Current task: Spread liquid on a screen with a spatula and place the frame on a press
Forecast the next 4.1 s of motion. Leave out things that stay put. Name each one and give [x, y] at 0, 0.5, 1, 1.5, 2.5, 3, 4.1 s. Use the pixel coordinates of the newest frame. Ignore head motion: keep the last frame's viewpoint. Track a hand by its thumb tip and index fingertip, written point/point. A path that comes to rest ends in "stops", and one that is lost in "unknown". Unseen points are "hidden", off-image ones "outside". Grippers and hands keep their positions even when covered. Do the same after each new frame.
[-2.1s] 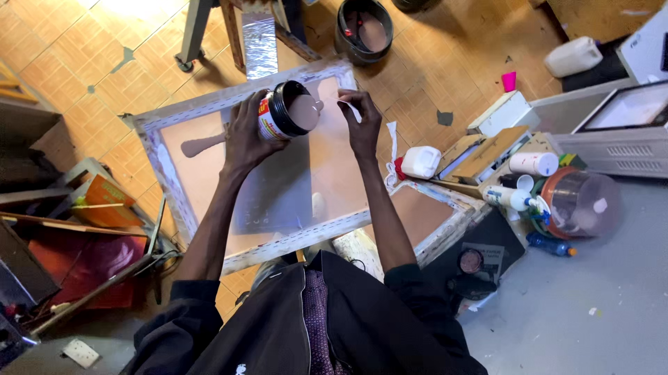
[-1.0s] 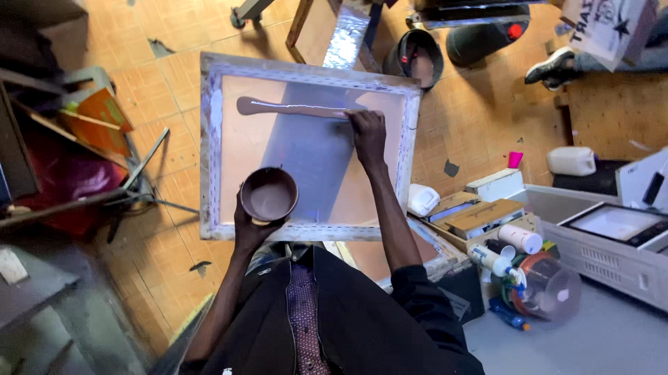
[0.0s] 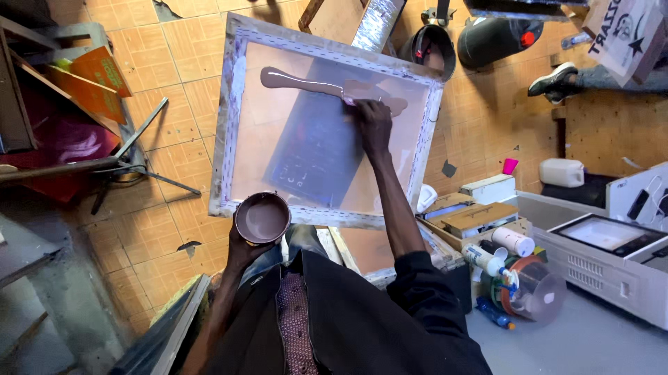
small pink and white card spatula: [357, 101] [352, 98] [340, 189] [358, 92] [374, 169] [387, 115] [402, 94]
left hand: [261, 250]/[245, 204] [268, 246]/[240, 206] [272, 244]/[245, 201] [275, 252]/[243, 212] [274, 251]/[244, 210] [279, 247]/[246, 212] [278, 247]/[239, 215]
right hand: [357, 108]/[353, 102] [351, 106]/[350, 99] [343, 197]/[336, 189] [369, 102]/[362, 88] [377, 175]/[373, 169] [392, 119]/[386, 116] [406, 104]/[399, 92]

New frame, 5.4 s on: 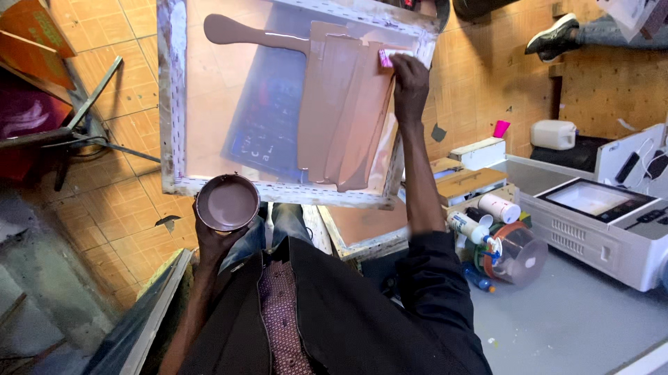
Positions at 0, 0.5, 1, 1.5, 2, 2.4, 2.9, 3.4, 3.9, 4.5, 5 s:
small pink and white card spatula: [392, 57] [392, 48] [373, 160] [365, 109] [354, 80] [342, 181] [340, 71] [308, 75] [299, 142] [281, 64] [279, 32]
left hand: [247, 228]/[200, 196] [247, 227]/[197, 196] [249, 224]/[207, 191] [248, 226]/[203, 193] [247, 227]/[199, 195] [250, 229]/[208, 192] [247, 233]/[203, 195] [244, 232]/[204, 194] [244, 232]/[204, 195] [237, 237]/[198, 199] [238, 236]/[198, 198]
right hand: [399, 70]/[390, 56] [405, 62]/[392, 46] [376, 166]/[369, 161] [373, 117]/[366, 113] [357, 89]/[351, 82] [343, 190]/[337, 181] [341, 78]/[330, 71] [309, 82]/[307, 78] [307, 149]/[303, 146] [287, 78]/[280, 69] [286, 44]/[278, 28]

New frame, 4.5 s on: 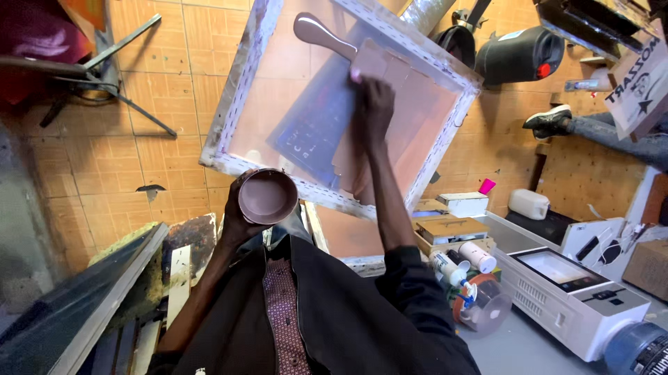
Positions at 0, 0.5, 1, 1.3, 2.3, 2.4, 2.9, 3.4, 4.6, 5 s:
black jar of brown emulsion: [267, 197] [267, 197] hidden hidden [241, 195] [240, 190] [240, 189] [240, 190] [233, 193] [233, 192]
small pink and white card spatula: [361, 75] [371, 47] [374, 38] [340, 108] [338, 36] [332, 53] [331, 50] [297, 166] [315, 14] [300, 48]
right hand: [361, 88]/[360, 79] [373, 59]/[372, 44] [375, 46]/[374, 40] [339, 118]/[338, 115] [342, 52]/[336, 35] [340, 80]/[331, 53] [337, 67]/[324, 51] [302, 174]/[300, 169] [317, 29]/[316, 20] [310, 60]/[303, 52]

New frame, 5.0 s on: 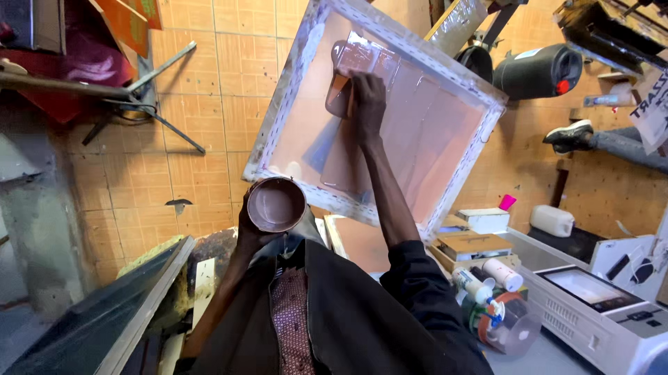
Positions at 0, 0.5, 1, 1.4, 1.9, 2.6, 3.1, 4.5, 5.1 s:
black jar of brown emulsion: [276, 205] [265, 203] [266, 205] [257, 207] [242, 205] stops
small pink and white card spatula: [345, 73] [350, 83] [316, 183] [354, 54] [347, 40] [327, 67] [291, 169] [309, 165] [355, 131]
left hand: [286, 232]/[257, 184] [280, 227]/[254, 180] [275, 217]/[257, 177] [263, 232]/[239, 184] [251, 229]/[229, 180] [254, 231]/[232, 183] [256, 236]/[238, 185] [250, 233]/[230, 182] [247, 235]/[225, 182]
right hand: [354, 84]/[348, 76] [349, 90]/[347, 86] [322, 191]/[316, 182] [348, 63]/[348, 58] [344, 55]/[343, 50] [332, 81]/[323, 66] [298, 179]/[291, 170] [312, 178]/[313, 169] [353, 141]/[350, 132]

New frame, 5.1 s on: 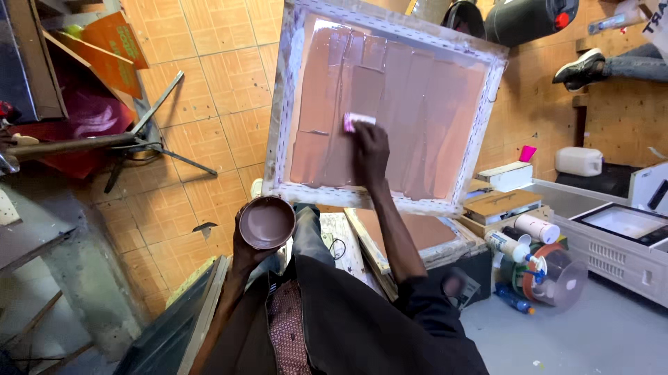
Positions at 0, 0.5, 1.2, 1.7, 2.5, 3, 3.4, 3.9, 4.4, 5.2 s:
black jar of brown emulsion: [266, 223] [265, 221] [265, 222] [266, 222] [266, 219] [264, 223] [266, 221] [271, 221] [267, 210] [332, 186]
small pink and white card spatula: [358, 123] [368, 72] [402, 99] [404, 106] [395, 180] [441, 73] [452, 94] [433, 92] [407, 156] [419, 88]
left hand: [276, 249]/[243, 203] [271, 255]/[236, 208] [277, 250]/[248, 209] [280, 244]/[245, 208] [281, 247]/[250, 209] [280, 247]/[246, 209] [285, 242]/[254, 206] [290, 237]/[260, 199] [286, 237]/[248, 198] [349, 215]/[314, 169]
right hand: [358, 134]/[353, 126] [370, 82]/[365, 76] [410, 105]/[403, 98] [413, 118]/[406, 108] [399, 186]/[396, 182] [443, 85]/[444, 71] [457, 100]/[453, 94] [432, 99]/[433, 96] [414, 166]/[410, 155] [418, 95]/[416, 91]

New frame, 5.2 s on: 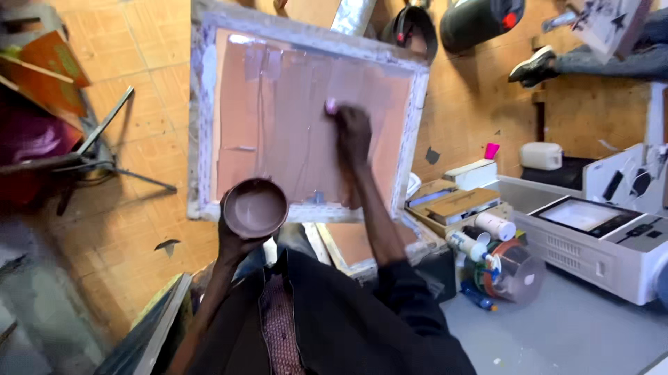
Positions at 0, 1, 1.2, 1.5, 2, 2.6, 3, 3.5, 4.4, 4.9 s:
black jar of brown emulsion: [255, 208] [318, 188] [323, 186] [319, 185] [268, 205] [234, 207] [264, 201] [311, 190] [249, 200] [228, 197]
small pink and white card spatula: [334, 107] [370, 183] [369, 192] [360, 189] [326, 55] [301, 182] [336, 184] [345, 196] [288, 66] [287, 199]
left hand: [273, 237]/[235, 193] [325, 220]/[296, 170] [329, 217]/[301, 165] [324, 218]/[296, 167] [283, 236]/[239, 193] [252, 237]/[207, 197] [274, 233]/[239, 189] [319, 224]/[291, 174] [265, 232]/[216, 192] [249, 229]/[200, 188]
right hand: [333, 114]/[332, 110] [379, 189]/[389, 189] [366, 193]/[375, 196] [359, 189]/[364, 193] [330, 70]/[318, 54] [302, 192]/[297, 185] [342, 186]/[341, 183] [345, 202]/[351, 204] [294, 79]/[286, 68] [288, 209]/[282, 202]

